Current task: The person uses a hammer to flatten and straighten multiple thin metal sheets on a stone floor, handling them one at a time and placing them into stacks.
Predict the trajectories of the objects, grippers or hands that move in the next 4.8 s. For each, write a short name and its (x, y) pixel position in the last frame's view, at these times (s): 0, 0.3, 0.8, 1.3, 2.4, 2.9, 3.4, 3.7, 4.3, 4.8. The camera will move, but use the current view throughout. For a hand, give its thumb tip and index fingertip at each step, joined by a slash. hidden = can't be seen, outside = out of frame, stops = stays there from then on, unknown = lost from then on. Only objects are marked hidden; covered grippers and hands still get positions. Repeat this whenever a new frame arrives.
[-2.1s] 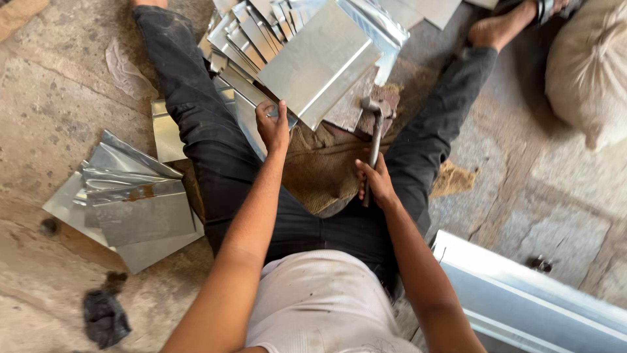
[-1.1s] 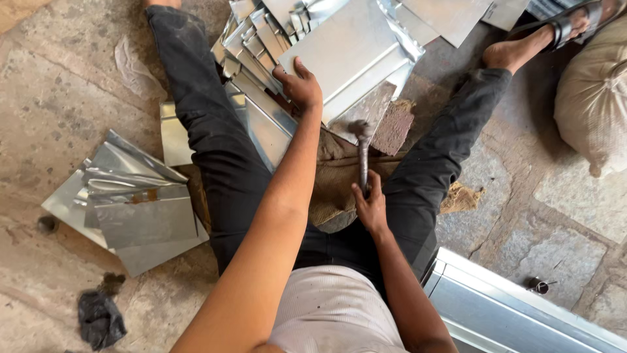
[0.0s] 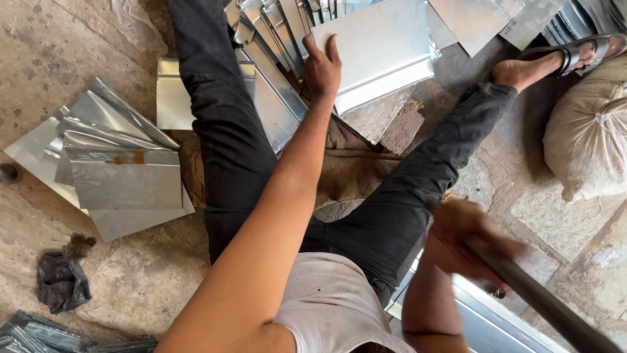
hammer: (554, 309) (378, 144) (431, 171) (593, 300) (517, 138) (396, 136) (456, 184) (467, 126) (446, 129) (411, 143)
ridged rectangular metal sheet: (372, 55) (374, 62) (373, 62) (371, 62) (357, 65) (353, 70) (351, 69) (347, 64) (348, 75) (341, 77)
left hand: (331, 39)/(314, 36) (328, 38)/(311, 32) (329, 44)/(314, 42) (327, 45)/(315, 45) (328, 63)/(296, 64) (321, 61)/(289, 60) (315, 68)/(285, 70) (313, 69)/(279, 69) (310, 71)/(281, 71) (305, 78)/(277, 81)
right hand: (500, 280)/(474, 244) (380, 176)/(374, 185) (409, 181)/(392, 173) (521, 262)/(503, 222) (473, 200)/(448, 199) (405, 166)/(396, 176) (463, 185)/(450, 188) (444, 178)/(434, 180) (431, 173)/(419, 183) (425, 168)/(416, 172)

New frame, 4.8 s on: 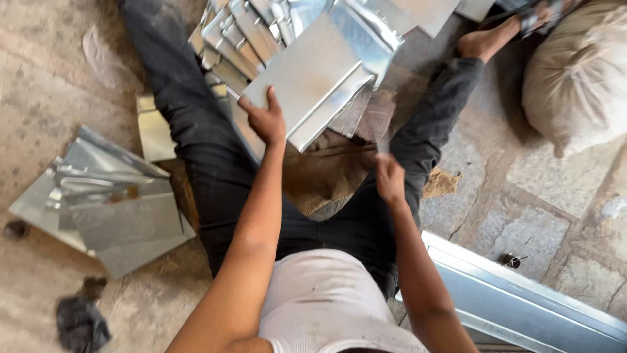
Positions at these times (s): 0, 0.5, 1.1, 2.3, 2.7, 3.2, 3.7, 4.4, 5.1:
hammer: (380, 132) (573, 239) (589, 213) (455, 100) (403, 113) (588, 221) (464, 94) (463, 96) (520, 145)
ridged rectangular metal sheet: (307, 82) (306, 90) (310, 91) (308, 95) (305, 92) (303, 91) (305, 87) stops
left hand: (272, 89)/(248, 96) (272, 94)/(249, 100) (272, 97)/(249, 103) (279, 109)/(242, 103) (278, 111)/(242, 104) (275, 112)/(256, 109) stops
right hand: (397, 153)/(391, 159) (458, 188)/(436, 169) (513, 203)/(485, 181) (439, 149)/(420, 162) (407, 144)/(398, 160) (537, 217)/(510, 184) (444, 158)/(425, 165) (434, 147)/(418, 158) (483, 182)/(457, 177)

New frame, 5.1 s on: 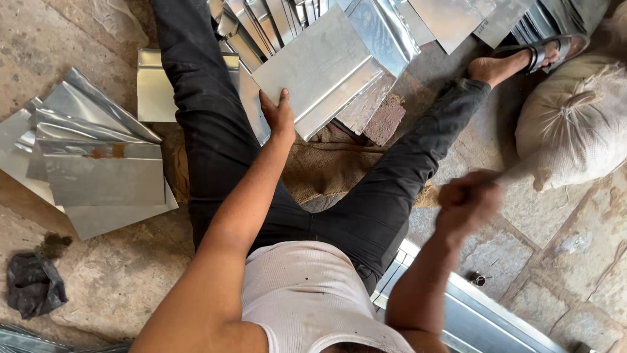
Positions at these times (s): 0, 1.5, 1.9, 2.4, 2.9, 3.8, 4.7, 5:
hammer: (524, 167) (554, 216) (397, 130) (413, 152) (548, 251) (370, 142) (543, 241) (393, 131)
ridged rectangular metal sheet: (317, 73) (327, 71) (324, 72) (336, 70) (336, 67) (348, 66) (339, 69) (340, 72)
left hand: (285, 92)/(263, 88) (296, 88)/(271, 84) (296, 86)/(271, 82) (302, 82)/(275, 79) (303, 73)/(280, 71) (328, 92)/(340, 58) (338, 86)/(342, 58) (337, 84)/(342, 57)
right hand: (484, 196)/(458, 188) (481, 228)/(456, 207) (398, 164)/(387, 176) (401, 180)/(392, 176) (487, 234)/(461, 207) (362, 173)/(362, 171) (474, 212)/(465, 181) (389, 161)/(387, 168)

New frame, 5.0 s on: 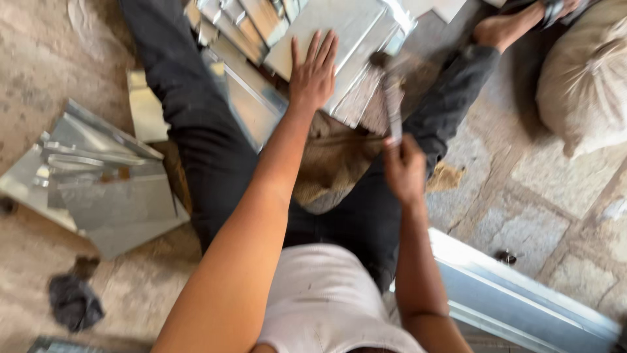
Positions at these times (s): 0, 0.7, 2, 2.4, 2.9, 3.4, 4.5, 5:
hammer: (393, 106) (427, 102) (394, 111) (452, 200) (426, 161) (395, 134) (372, 129) (408, 135)
ridged rectangular metal sheet: (333, 47) (336, 40) (338, 40) (334, 44) (337, 46) (332, 47) (319, 66) (320, 74)
left hand: (331, 61)/(333, 30) (328, 57)/(335, 26) (321, 59)/(339, 29) (324, 61)/(339, 33) (323, 62)/(340, 33) (328, 65)/(338, 37) (329, 87)/(328, 65) (340, 74)/(349, 49)
right hand: (391, 139)/(390, 146) (408, 145)/(405, 150) (391, 149)/(386, 158) (422, 197)/(411, 178) (392, 185)/(383, 182) (378, 160)/(374, 164) (372, 146)/(361, 153) (394, 151)/(386, 151)

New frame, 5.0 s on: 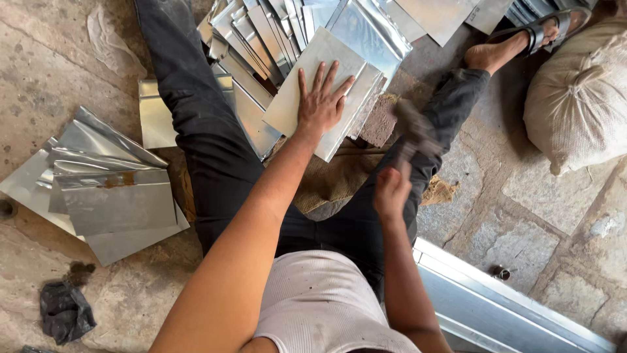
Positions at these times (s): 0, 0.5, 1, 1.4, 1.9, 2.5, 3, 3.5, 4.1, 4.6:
hammer: (408, 152) (396, 118) (402, 89) (392, 118) (394, 147) (391, 150) (391, 150) (391, 149) (393, 144) (445, 185)
ridged rectangular metal sheet: (323, 94) (322, 92) (319, 99) (315, 105) (330, 104) (352, 96) (354, 100) (354, 103) (340, 75) (333, 77)
left hand: (343, 95)/(352, 73) (344, 95)/(353, 74) (340, 105)/(348, 82) (339, 110)/(345, 87) (301, 96)/(286, 66) (328, 66)/(315, 84) (326, 76)/(324, 75) (342, 147)/(373, 123) (328, 123)/(345, 99) (344, 83)/(346, 60)
right hand: (394, 167)/(386, 167) (397, 134)/(390, 142) (406, 118)/(399, 126) (391, 135)/(382, 145) (379, 157)/(379, 161) (378, 159)/(377, 164) (379, 158)/(377, 164) (394, 154)/(378, 166) (388, 155)/(379, 164) (407, 189)/(406, 184)

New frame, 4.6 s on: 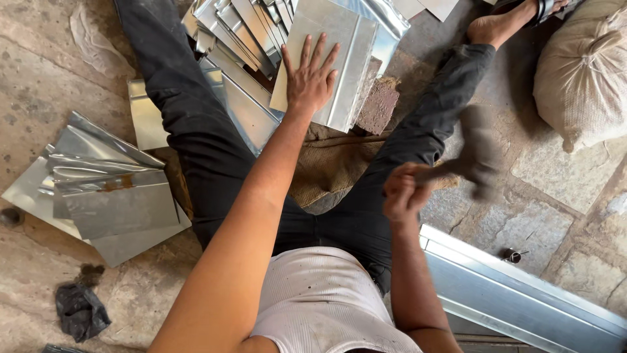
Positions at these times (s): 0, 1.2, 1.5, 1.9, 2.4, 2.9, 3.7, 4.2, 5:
hammer: (446, 170) (390, 115) (384, 109) (403, 98) (389, 112) (400, 113) (410, 96) (408, 86) (395, 79)
ridged rectangular metal sheet: (324, 64) (324, 62) (321, 60) (322, 48) (329, 50) (328, 74) (325, 82) (325, 83) (322, 79)
left hand: (336, 69)/(337, 44) (334, 66)/(333, 39) (334, 71)/(332, 42) (336, 77)/(333, 46) (312, 95)/(332, 71) (305, 117)/(333, 94) (308, 122)/(329, 102) (303, 126)/(327, 106) (300, 121)/(326, 102)
right hand: (405, 176)/(404, 172) (389, 137)/(380, 151) (383, 127)/(376, 135) (392, 116)/(382, 123) (387, 125)/(377, 137) (396, 127)/(390, 132) (400, 119)/(389, 129) (403, 108)/(393, 119) (396, 95)/(386, 114)

